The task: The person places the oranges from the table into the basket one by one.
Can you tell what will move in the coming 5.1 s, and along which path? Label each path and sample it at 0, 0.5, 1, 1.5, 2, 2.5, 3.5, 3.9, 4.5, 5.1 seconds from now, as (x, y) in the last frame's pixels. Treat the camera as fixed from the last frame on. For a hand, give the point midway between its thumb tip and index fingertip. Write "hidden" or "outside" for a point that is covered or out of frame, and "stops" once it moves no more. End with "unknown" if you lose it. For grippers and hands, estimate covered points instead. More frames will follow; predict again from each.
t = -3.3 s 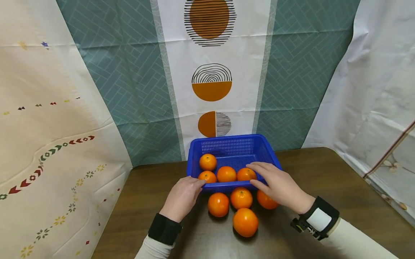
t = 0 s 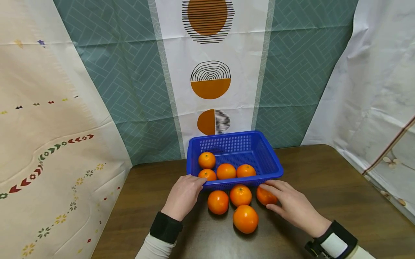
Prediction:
orange: (267, 194) (268, 196) (268, 196) (268, 197) (269, 197) (271, 198) (276, 193) (278, 186) (280, 174) (274, 167)
right hand: (262, 198) (261, 200) (262, 200) (263, 200) (262, 200) (263, 201) (269, 196) (272, 190) (275, 178) (268, 169)

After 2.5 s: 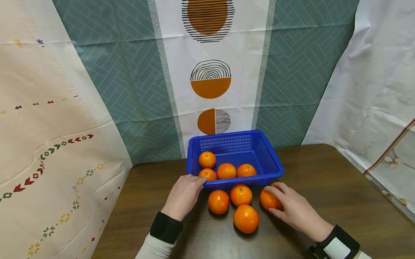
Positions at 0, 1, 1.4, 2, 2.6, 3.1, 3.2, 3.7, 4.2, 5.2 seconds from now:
orange: (271, 198) (276, 193) (279, 187) (281, 174) (275, 167) (270, 162) (269, 161) (264, 158) (259, 156) (234, 150)
right hand: (264, 201) (270, 197) (273, 190) (275, 178) (269, 169) (264, 163) (263, 162) (258, 160) (253, 158) (228, 150)

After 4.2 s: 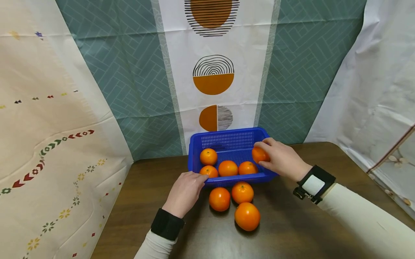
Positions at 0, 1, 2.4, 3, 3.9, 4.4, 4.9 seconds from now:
orange: (261, 154) (235, 148) (226, 153) (226, 156) stops
right hand: (255, 156) (230, 147) (220, 154) (221, 157) (223, 154) (224, 152) (228, 151)

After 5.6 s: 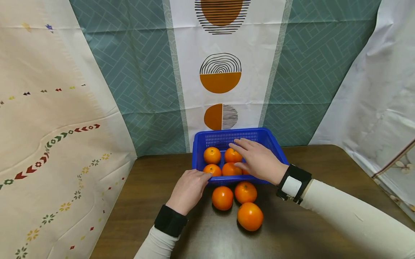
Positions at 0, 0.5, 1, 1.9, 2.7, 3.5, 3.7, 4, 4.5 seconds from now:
right hand: (231, 156) (231, 162) (234, 172) (240, 195) (243, 212) (241, 219) stops

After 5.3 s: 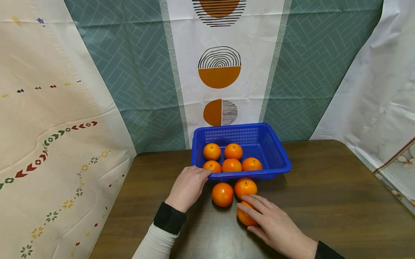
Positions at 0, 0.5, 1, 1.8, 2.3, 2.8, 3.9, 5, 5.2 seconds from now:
orange: (250, 213) (250, 213) (250, 213) (250, 213) (250, 212) (251, 206) (249, 188) (252, 172) (252, 169)
right hand: (241, 219) (241, 219) (242, 219) (242, 220) (242, 218) (243, 212) (244, 193) (244, 176) (245, 173)

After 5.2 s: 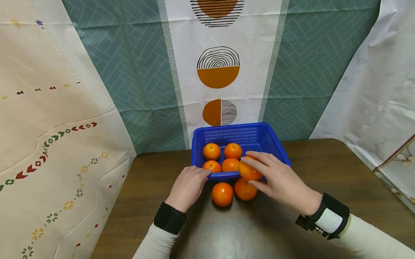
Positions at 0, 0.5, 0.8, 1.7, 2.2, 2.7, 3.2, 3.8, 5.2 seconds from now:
orange: (251, 168) (253, 159) (254, 150) (253, 139) (252, 142) (251, 144) (249, 146) stops
right hand: (245, 173) (247, 161) (248, 153) (247, 139) (246, 143) (245, 146) (243, 147) stops

